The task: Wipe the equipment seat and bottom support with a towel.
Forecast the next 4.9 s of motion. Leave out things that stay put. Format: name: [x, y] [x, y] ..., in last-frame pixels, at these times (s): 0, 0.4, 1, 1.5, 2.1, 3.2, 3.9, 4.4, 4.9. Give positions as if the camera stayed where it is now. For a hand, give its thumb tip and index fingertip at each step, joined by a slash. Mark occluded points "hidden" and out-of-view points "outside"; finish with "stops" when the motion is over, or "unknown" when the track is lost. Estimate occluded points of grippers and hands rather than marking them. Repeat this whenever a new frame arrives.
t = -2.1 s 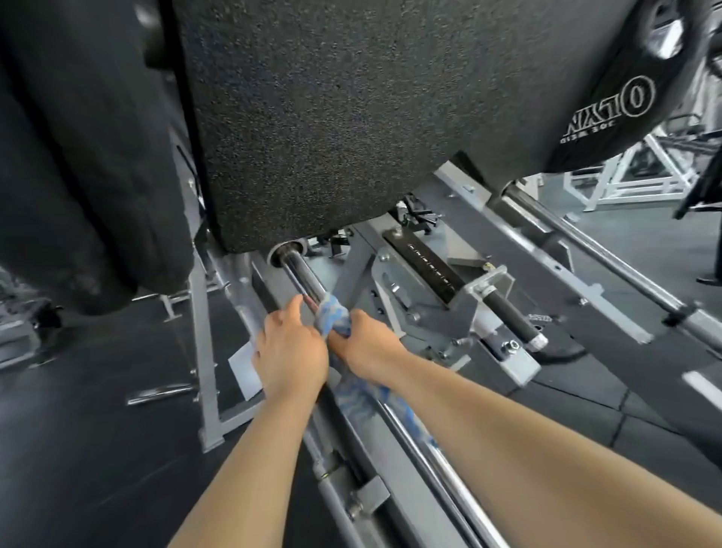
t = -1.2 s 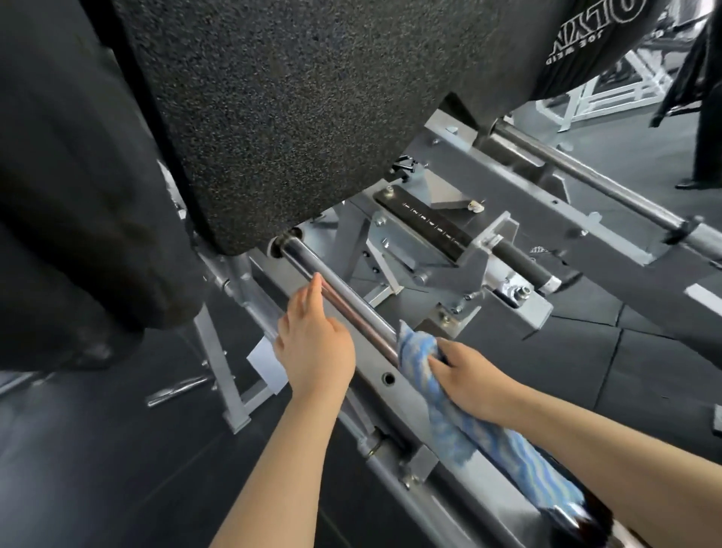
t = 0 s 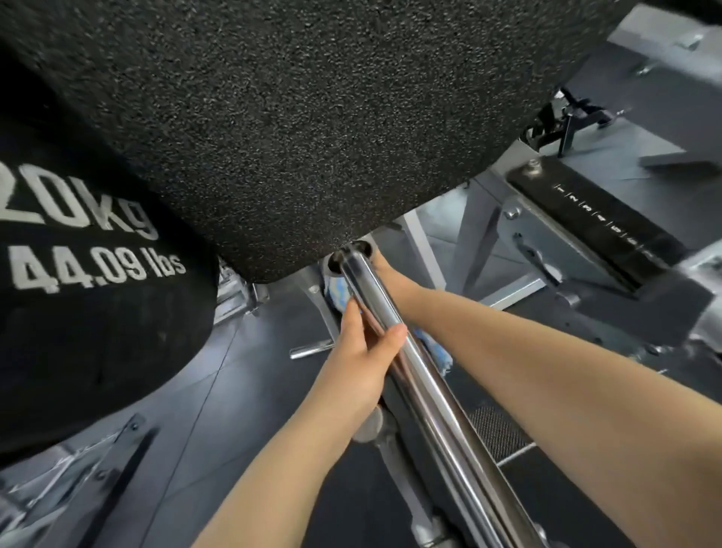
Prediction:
blue and white zigzag towel: hidden hidden [503, 444] outside outside outside outside outside outside
left hand: [400, 320]/[374, 280] [403, 330]/[382, 303] [401, 321]/[369, 287] [427, 342]/[416, 283] [541, 406]/[526, 407] outside outside outside outside

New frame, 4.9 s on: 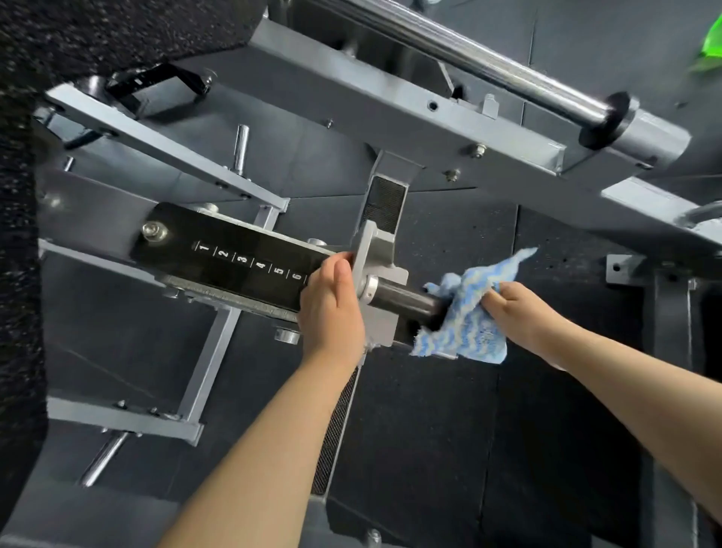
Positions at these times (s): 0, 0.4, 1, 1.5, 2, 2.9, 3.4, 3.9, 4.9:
blue and white zigzag towel: [470, 314] [392, 316] [552, 390] [406, 352] [405, 343] [415, 271] [481, 333] [445, 353] [423, 271]
right hand: [469, 292]/[481, 319] [360, 307]/[369, 298] [536, 389]/[531, 395] [374, 354]/[367, 346] [389, 360]/[398, 316] [426, 269]/[421, 291] [466, 345]/[444, 351] [410, 380]/[405, 354] [429, 242]/[419, 266]

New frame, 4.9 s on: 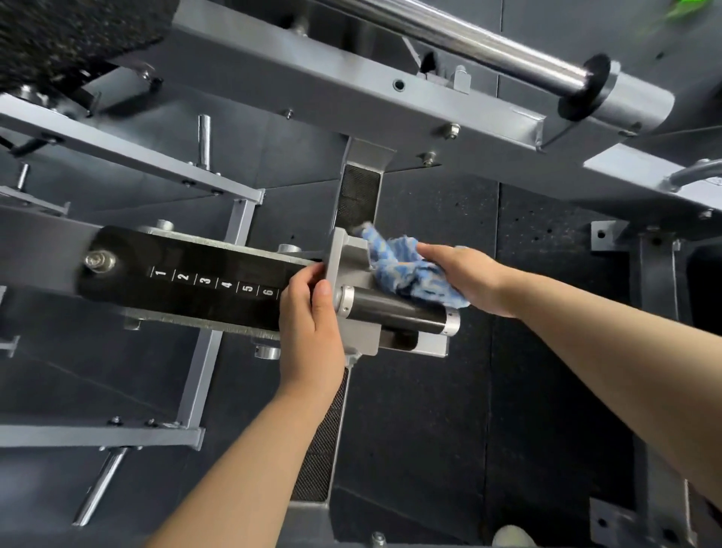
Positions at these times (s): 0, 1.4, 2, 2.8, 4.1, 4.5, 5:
blue and white zigzag towel: [404, 269] [313, 340] [250, 271] [239, 260] [169, 289] [22, 255] [34, 247]
left hand: [318, 279]/[328, 262] [287, 365]/[271, 374] [285, 273]/[263, 231] [307, 270]/[298, 228] [140, 310]/[79, 300] [55, 244]/outside [76, 225]/[61, 201]
right hand: [407, 240]/[400, 263] [307, 338]/[271, 300] [312, 303]/[312, 294] [314, 291]/[322, 292] [308, 293]/[321, 294] [311, 283]/[321, 292] [309, 284]/[321, 292]

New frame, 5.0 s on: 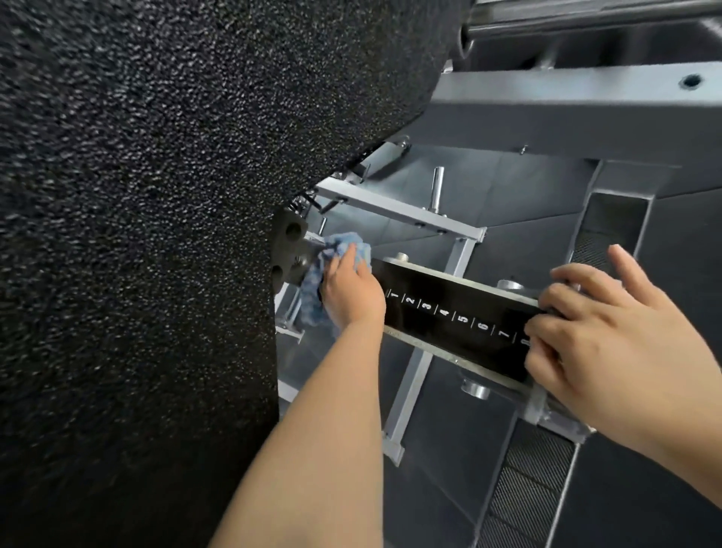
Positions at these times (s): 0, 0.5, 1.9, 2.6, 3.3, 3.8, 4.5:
blue and white zigzag towel: [327, 269] [330, 291] [417, 352] [388, 380] [532, 425] [559, 445] [555, 343]
left hand: [350, 255]/[344, 239] [316, 283]/[325, 291] [428, 351]/[410, 345] [368, 414]/[349, 385] [482, 393]/[521, 359] [515, 417]/[529, 395] [483, 321]/[485, 299]
right hand: [533, 323]/[546, 335] [533, 323]/[547, 336] [526, 324]/[551, 331] [529, 325]/[552, 329] [529, 323]/[551, 333] [529, 327]/[551, 335] [522, 283]/[530, 240]

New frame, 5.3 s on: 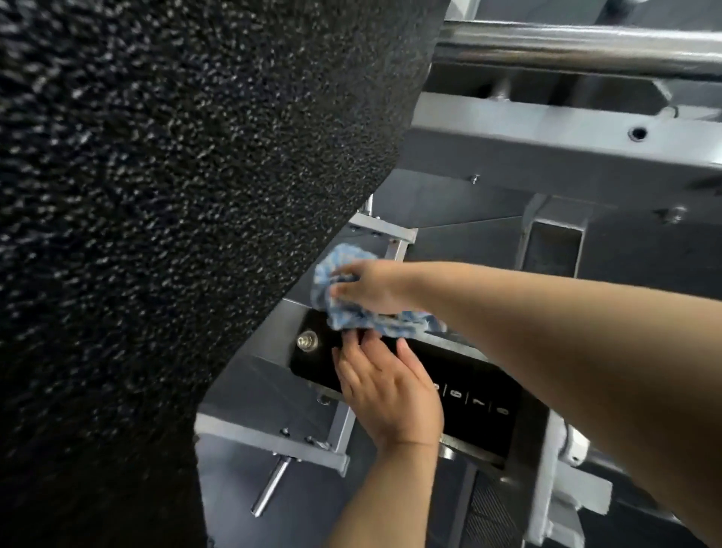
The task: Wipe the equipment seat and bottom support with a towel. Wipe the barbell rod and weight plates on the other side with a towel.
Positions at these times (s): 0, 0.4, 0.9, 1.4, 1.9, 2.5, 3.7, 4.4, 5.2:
blue and white zigzag towel: [355, 296] [420, 325] [458, 325] [472, 305] [527, 326] [563, 335] hidden hidden hidden
right hand: [333, 278]/[334, 271] [419, 306]/[415, 321] [424, 324]/[424, 331] [471, 283]/[466, 307] [524, 328]/[520, 342] [541, 314]/[534, 340] unknown

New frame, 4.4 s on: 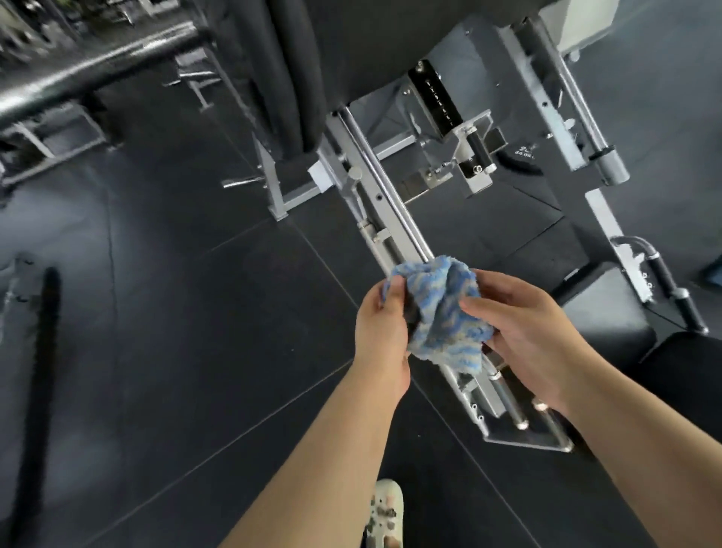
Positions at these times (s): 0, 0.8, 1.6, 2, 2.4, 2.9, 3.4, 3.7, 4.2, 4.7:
blue and white zigzag towel: [440, 311] outside outside outside outside [166, 42] [207, 83] [185, 64] [118, 101] [184, 74]
left hand: [401, 277]/[423, 276] outside outside outside outside [153, 12]/[154, 40] [212, 32]/[236, 42] [172, 12]/[196, 47] [102, 40]/[138, 63] [182, 9]/[209, 67]
right hand: [458, 303]/[447, 281] [30, 170]/[1, 165] outside outside outside [159, 46]/[179, 68] [216, 16]/[210, 27] [190, 30]/[184, 42] [128, 48]/[132, 71] [202, 15]/[184, 24]

